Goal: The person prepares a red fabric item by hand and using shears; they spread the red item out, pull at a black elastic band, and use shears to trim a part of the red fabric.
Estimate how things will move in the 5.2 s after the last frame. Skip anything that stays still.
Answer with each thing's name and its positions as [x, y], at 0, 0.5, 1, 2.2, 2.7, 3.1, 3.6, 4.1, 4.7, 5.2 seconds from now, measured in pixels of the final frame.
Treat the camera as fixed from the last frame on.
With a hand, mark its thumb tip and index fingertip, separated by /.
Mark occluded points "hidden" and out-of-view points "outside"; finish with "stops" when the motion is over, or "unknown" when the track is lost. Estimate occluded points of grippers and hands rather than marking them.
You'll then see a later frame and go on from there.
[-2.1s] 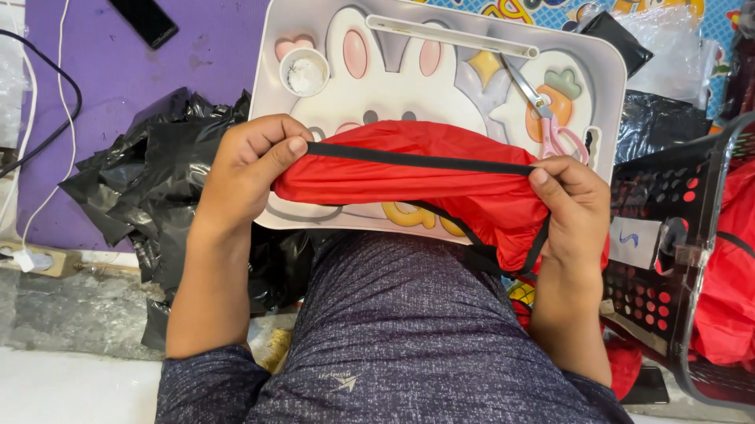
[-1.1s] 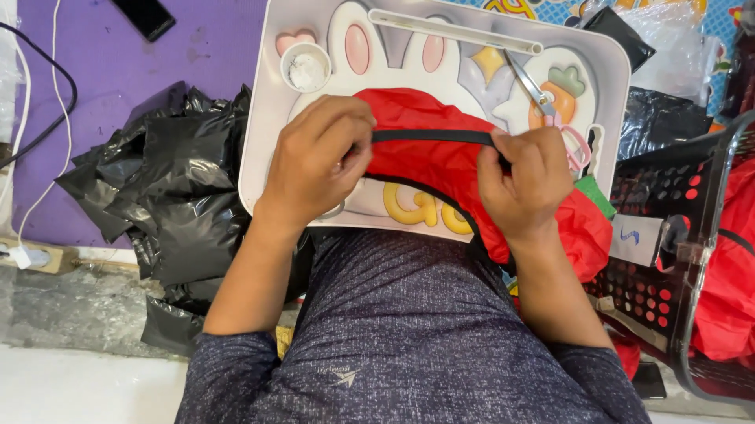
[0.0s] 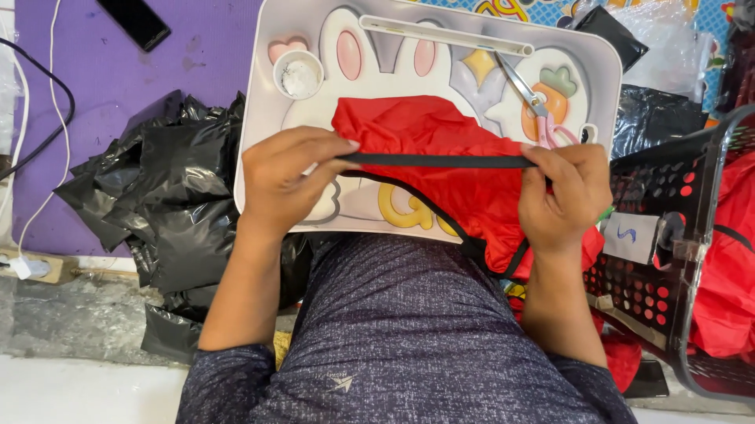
red fabric cover with black elastic trim: [442, 165] [409, 162] [401, 131] [393, 121] [432, 142] [380, 103] [437, 123] [440, 103] [440, 105] [429, 132]
left hand: [354, 152]/[355, 149] [273, 90]/[270, 109] [262, 2]/[291, 13] [269, 37]/[247, 37] [366, 97]/[369, 112] unknown
right hand: [541, 150]/[528, 146] [511, 134]/[509, 143] [506, 106]/[496, 101] [540, 136]/[537, 136] [548, 135]/[541, 134] [506, 134]/[502, 130] [602, 138]/[596, 126] [526, 145]/[531, 138] [619, 183]/[612, 173] [544, 164]/[566, 152]

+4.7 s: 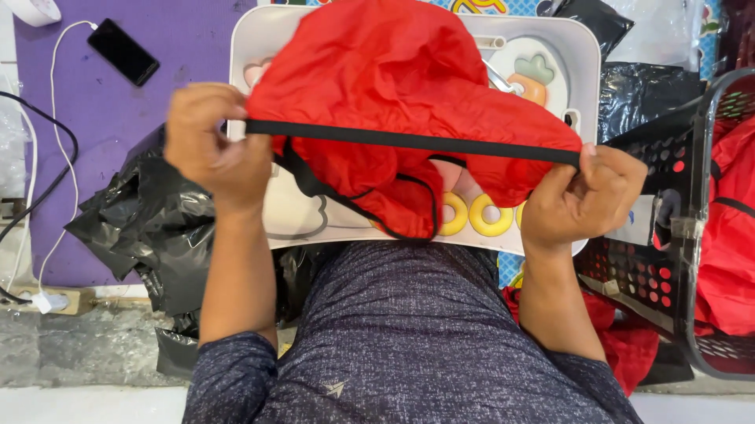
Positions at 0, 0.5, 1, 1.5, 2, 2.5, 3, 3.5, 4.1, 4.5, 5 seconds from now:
red fabric cover with black elastic trim: [395, 112] [392, 139] [398, 142] [405, 144] [404, 155] [406, 160] [406, 161] [407, 160] [405, 155] [412, 185] [414, 190]
left hand: [247, 87]/[241, 111] [323, 110]/[312, 133] [375, 146]/[359, 163] [355, 142]/[355, 155] [337, 142]/[346, 149] [344, 144]/[397, 132] [343, 144]/[377, 129] [355, 138]/[367, 123] [330, 148]/[348, 161] [325, 144]/[345, 164] [368, 170]/[354, 161]
right hand: [591, 169]/[580, 160] [517, 157]/[536, 143] [473, 151]/[469, 156] [512, 160]/[509, 171] [531, 176]/[528, 188] [503, 170]/[498, 180] [498, 169]/[494, 180] [496, 165]/[478, 163] [519, 156]/[515, 158] [514, 169]/[501, 173] [498, 169]/[489, 172]

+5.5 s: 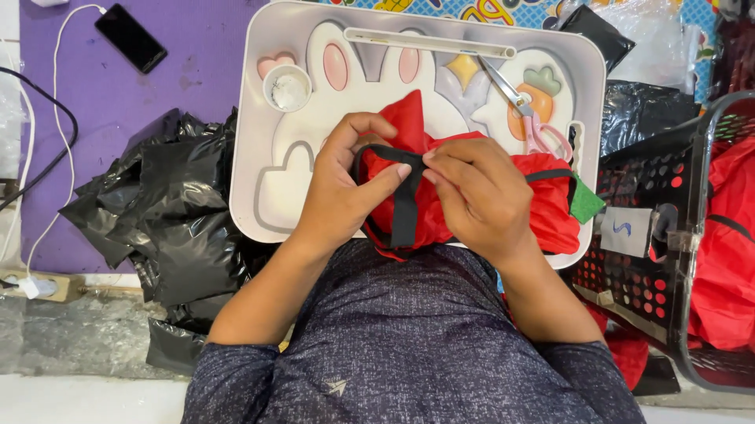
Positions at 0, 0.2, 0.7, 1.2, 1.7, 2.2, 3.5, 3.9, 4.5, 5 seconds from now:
red fabric cover with black elastic trim: [431, 194] [429, 189] [432, 195] [437, 202] [455, 190] [455, 189] [439, 195] stops
pink-handled shears: [523, 107] [523, 107] [523, 107] [523, 107] [523, 107] [523, 109] [482, 195] [481, 194] [482, 192] [475, 200]
left hand: [404, 165]/[395, 136] [409, 166]/[409, 146] [404, 160]/[405, 143] [407, 164]/[407, 146] [400, 162]/[402, 154] [414, 183]/[406, 151] [399, 177]/[387, 147] [395, 181]/[386, 147] [390, 183]/[384, 147] [387, 183]/[386, 142]
right hand: [427, 166]/[427, 161] [428, 163]/[426, 164] [429, 164]/[428, 164] [455, 155]/[445, 158] [543, 113]/[541, 118] [535, 160]/[549, 150] [495, 230]/[512, 201] [496, 229]/[508, 204] [502, 216]/[511, 203] [495, 233]/[503, 211]

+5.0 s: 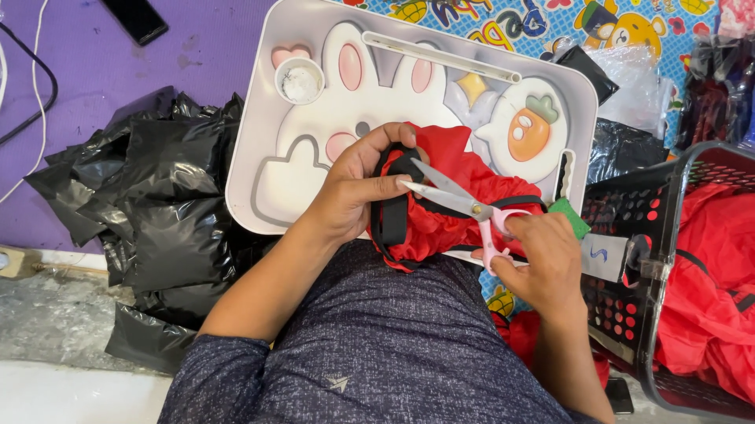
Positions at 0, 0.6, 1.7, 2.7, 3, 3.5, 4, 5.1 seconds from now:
pink-handled shears: [481, 211] [476, 209] [469, 217] [473, 215] [475, 211] [486, 213] [568, 132] [512, 121]
left hand: [409, 184]/[410, 144] [405, 188]/[410, 147] [411, 177]/[396, 141] [411, 176]/[395, 143] [410, 178]/[394, 145] [407, 177]/[391, 143] [400, 166]/[398, 150] [409, 152]/[414, 143]
right hand: [494, 246]/[505, 225] [485, 240]/[497, 226] [477, 260]/[485, 238] [483, 254]/[494, 234] [490, 249]/[499, 235] [490, 248]/[499, 233] [579, 191]/[589, 168] [536, 132]/[537, 128]

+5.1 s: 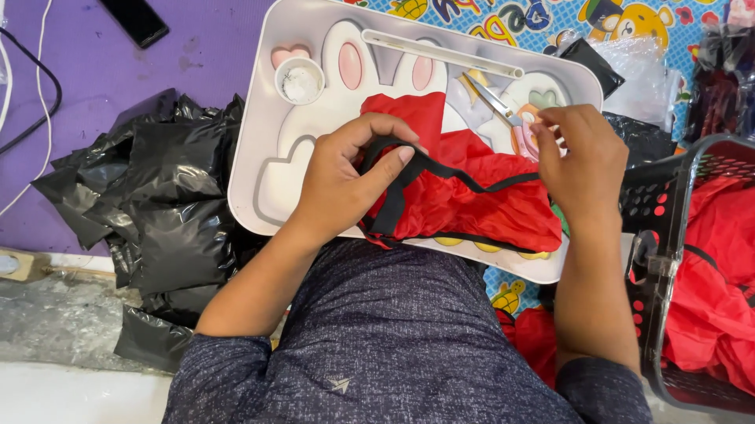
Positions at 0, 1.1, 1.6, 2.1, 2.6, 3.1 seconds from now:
red fabric cover with black elastic trim: [454, 186] [431, 152] [420, 149] [414, 180] [413, 180] [422, 145]
left hand: [407, 152]/[413, 143] [396, 149]/[391, 166] [352, 145]/[346, 162] [335, 133]/[347, 138] [350, 135]/[355, 139] [340, 142]/[325, 153]
right hand: [537, 129]/[539, 124] [487, 168]/[485, 177] [506, 174]/[505, 181] [494, 175]/[480, 173] [476, 183]/[478, 172] [473, 188]/[480, 205]

